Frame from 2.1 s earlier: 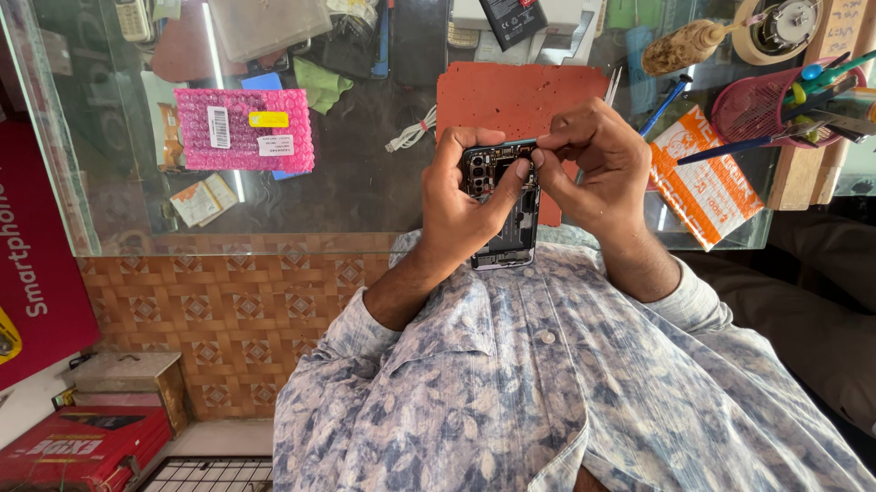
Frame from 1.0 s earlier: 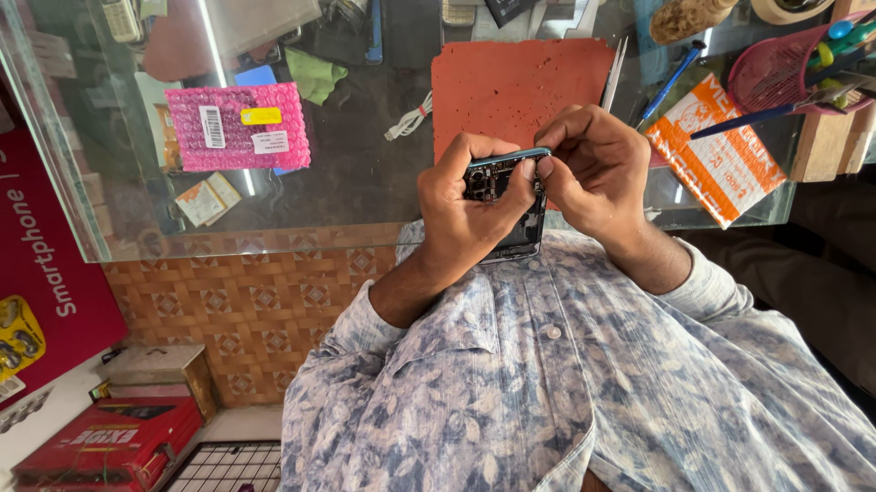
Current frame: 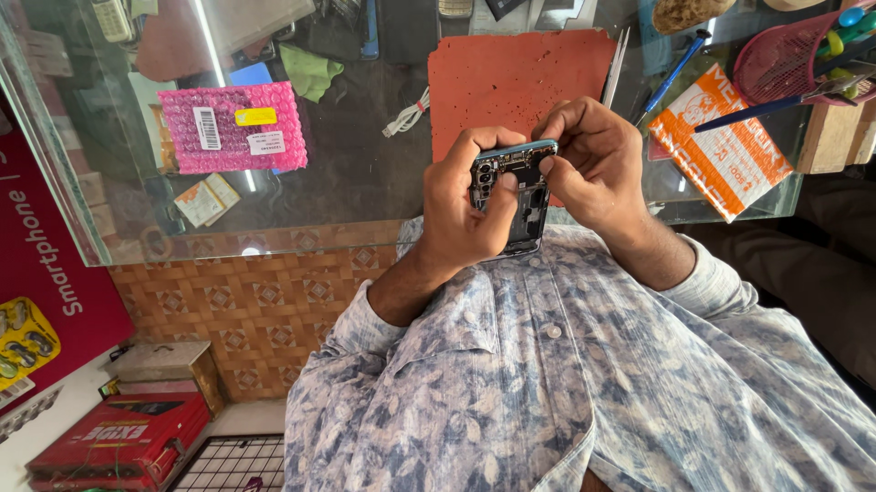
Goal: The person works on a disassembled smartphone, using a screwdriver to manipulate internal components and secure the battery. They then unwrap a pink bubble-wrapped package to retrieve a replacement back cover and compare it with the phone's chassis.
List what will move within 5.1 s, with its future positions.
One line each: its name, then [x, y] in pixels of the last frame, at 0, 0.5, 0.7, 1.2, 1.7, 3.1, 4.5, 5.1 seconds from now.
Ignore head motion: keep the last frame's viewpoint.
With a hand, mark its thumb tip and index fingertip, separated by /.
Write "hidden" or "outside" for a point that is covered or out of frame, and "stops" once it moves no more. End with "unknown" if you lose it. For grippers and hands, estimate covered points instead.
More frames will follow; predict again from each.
left hand: [513, 172]/[514, 144] [523, 174]/[518, 146] [531, 172]/[520, 148] [533, 173]/[526, 150] [534, 174]/[526, 151] [521, 157]/[507, 143] [521, 157]/[508, 98] [517, 146]/[515, 108]
right hand: [547, 157]/[551, 140] [543, 161]/[554, 140] [545, 160]/[554, 140] [554, 162]/[556, 143] [554, 156]/[555, 144] [537, 157]/[541, 140] [539, 121]/[540, 96] [551, 139]/[550, 109]

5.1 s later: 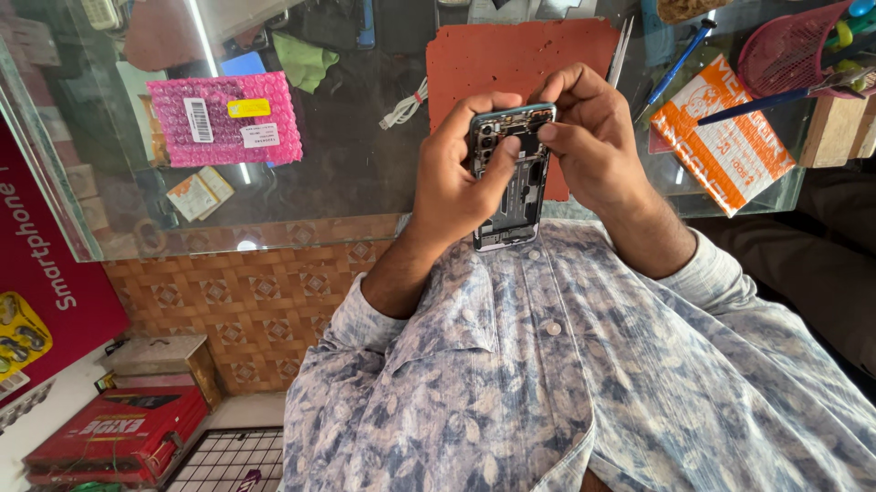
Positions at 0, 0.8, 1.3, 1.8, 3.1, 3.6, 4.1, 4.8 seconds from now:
opened smartphone chassis: [512, 176] [513, 159] [515, 153] [522, 133] [482, 104] [463, 96] [462, 89] [476, 78]
left hand: [514, 140]/[513, 100] [476, 171]/[489, 118] [470, 167]/[480, 109] [287, 118]/[198, 103] [457, 117]/[452, 71] [439, 112]/[433, 68] [433, 110]/[427, 62] [455, 109]/[440, 50]
right hand: [549, 132]/[549, 101] [547, 148]/[550, 136] [550, 139]/[553, 129] [534, 111]/[538, 99] [515, 104]/[521, 104] unknown

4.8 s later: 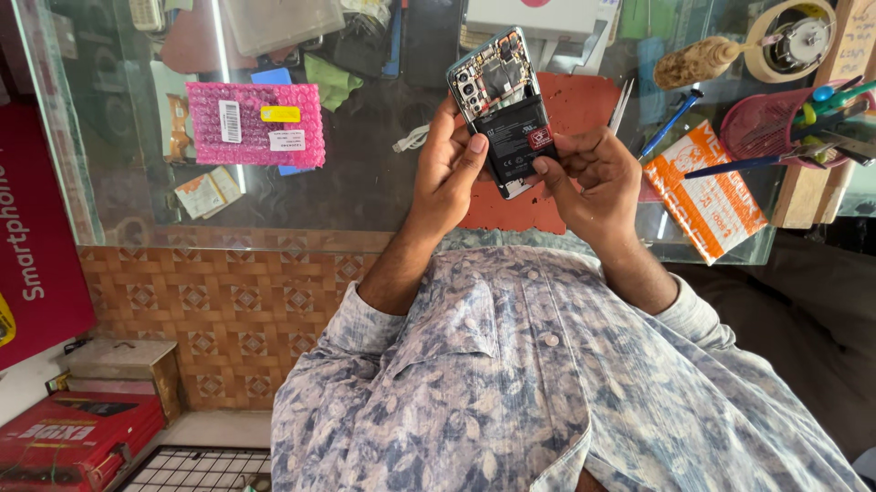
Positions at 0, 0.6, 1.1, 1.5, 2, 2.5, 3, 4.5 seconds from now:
opened smartphone chassis: [502, 112] [500, 126] [500, 126] [497, 126] [501, 122] [504, 136] [492, 147] [477, 148]
black phone battery with red label: [516, 138] [507, 148] [509, 149] [500, 145] [517, 146] [636, 110] hidden [546, 166]
left hand: [480, 137]/[471, 84] [494, 140]/[482, 95] [505, 142]/[484, 94] [536, 152]/[485, 96] [505, 137]/[482, 79] [505, 149]/[498, 86] [496, 183]/[486, 96] [484, 175]/[467, 95]
right hand: [534, 153]/[552, 134] [530, 163]/[542, 157] [524, 171]/[545, 148] [517, 184]/[537, 136] [522, 168]/[552, 127] [657, 102]/[664, 83] [558, 146]/[569, 136] [588, 129]/[589, 122]

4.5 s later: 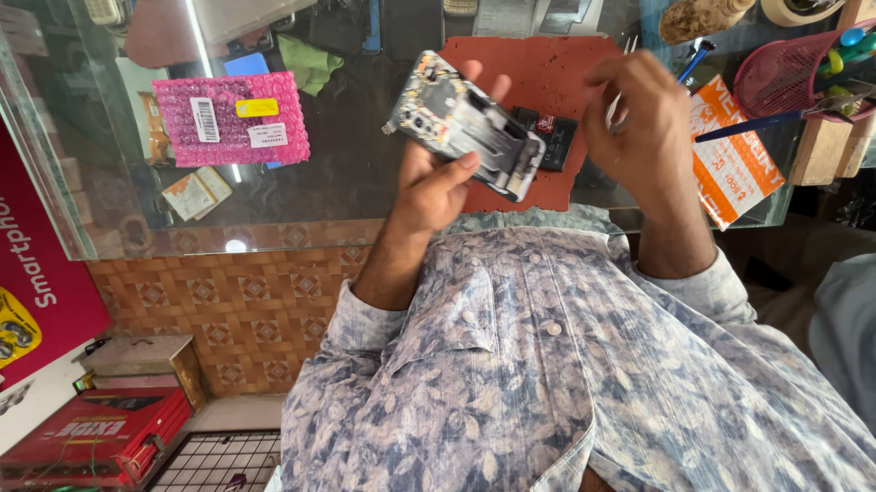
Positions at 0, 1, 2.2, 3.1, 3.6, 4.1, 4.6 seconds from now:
opened smartphone chassis: [467, 126] [478, 138] [496, 138] [510, 144] [538, 159] [548, 156] [507, 114]
black phone battery with red label: [542, 139] [504, 178] [515, 146] [518, 170] [543, 186] [554, 174] [526, 133]
left hand: [476, 154]/[452, 68] [495, 188]/[444, 78] [514, 182]/[463, 79] [504, 169]/[499, 112] [513, 174]/[514, 126] [520, 181]/[519, 124] [443, 140]/[468, 92]
right hand: [586, 96]/[586, 89] [512, 219]/[517, 164] [525, 187]/[527, 136] [546, 163]/[552, 125] [531, 167]/[552, 122] [530, 164]/[558, 126] [508, 213]/[535, 112]

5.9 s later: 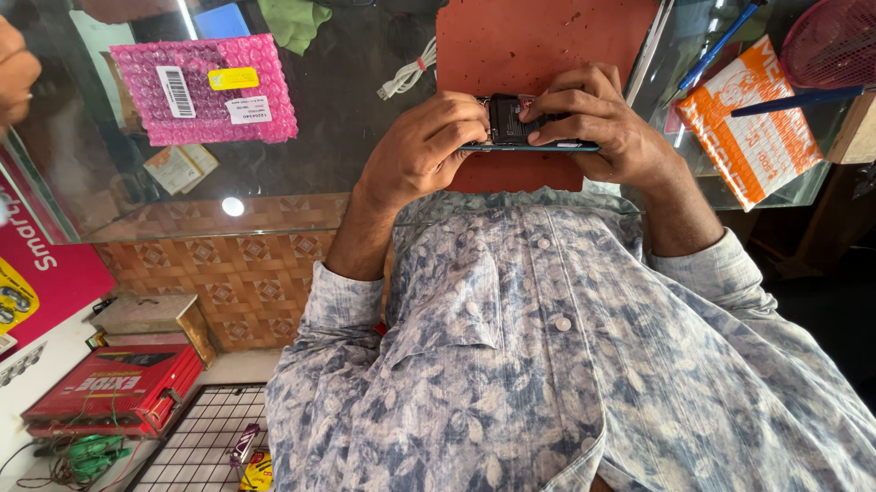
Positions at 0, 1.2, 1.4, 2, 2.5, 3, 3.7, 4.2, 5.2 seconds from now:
opened smartphone chassis: [520, 126] [510, 117] [510, 116] [506, 116] [506, 113] [504, 115] [503, 116] [513, 131] [525, 139]
black phone battery with red label: [520, 120] [488, 135] [482, 138] hidden hidden hidden hidden hidden [521, 168]
red-orange work mat: [537, 85] [537, 85] [537, 85] [537, 85] [537, 85] [537, 85] [537, 85] [521, 147] [537, 116]
left hand: [482, 151]/[483, 136] [482, 127]/[489, 114] [482, 124]/[486, 111] [493, 127]/[491, 111] [479, 103]/[493, 103] [476, 104]/[492, 107] [477, 103]/[491, 105] [480, 100]/[494, 102] [496, 199]/[475, 117]
right hand: [566, 150]/[535, 140] [545, 141]/[520, 130] [546, 138]/[522, 124] [541, 125]/[517, 117] [545, 121]/[518, 113] [542, 123]/[513, 114] [535, 122]/[507, 114] [541, 140]/[543, 72] [531, 152]/[515, 134]

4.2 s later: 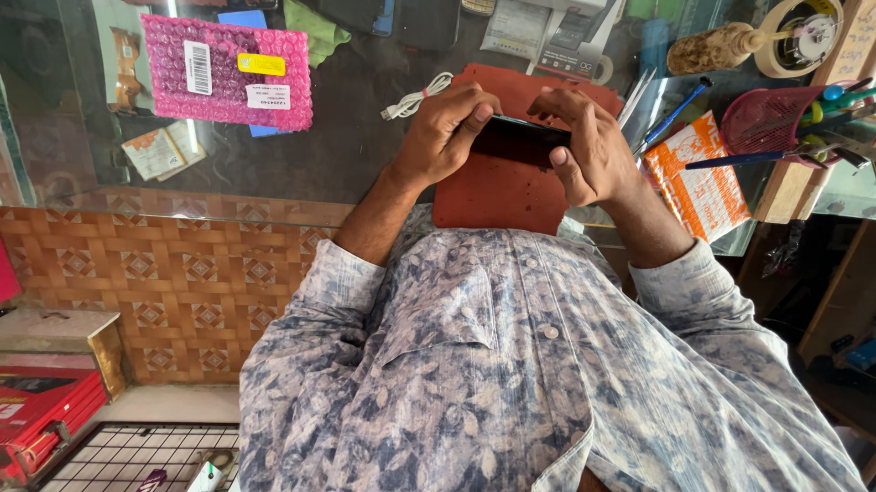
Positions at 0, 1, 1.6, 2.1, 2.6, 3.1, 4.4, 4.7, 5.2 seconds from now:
opened smartphone chassis: [520, 137] [526, 149] [533, 155] [522, 146] [500, 136] [475, 138] [493, 154] [492, 151] [510, 129]
black phone battery with red label: hidden [552, 138] [585, 133] [541, 104] stops
red-orange work mat: [520, 157] [550, 118] stops
metal tweezers: [635, 100] [635, 100] [635, 100] [635, 100] [635, 100] [635, 100] [642, 53] [640, 72] [640, 72]
left hand: [494, 104]/[502, 113] [494, 200]/[483, 124] [493, 194]/[500, 124] [485, 180]/[502, 126] [463, 170]/[468, 103] [452, 172]/[442, 106] [451, 205]/[477, 116] [454, 204]/[466, 104] [491, 150]/[479, 86]
right hand: [547, 144]/[555, 84] [529, 163]/[519, 143] [533, 173]/[524, 150] [632, 138]/[631, 130] [605, 131]/[602, 107] [515, 211]/[550, 188] [623, 96]/[631, 99] [560, 95]/[571, 97] [647, 108]/[645, 104]

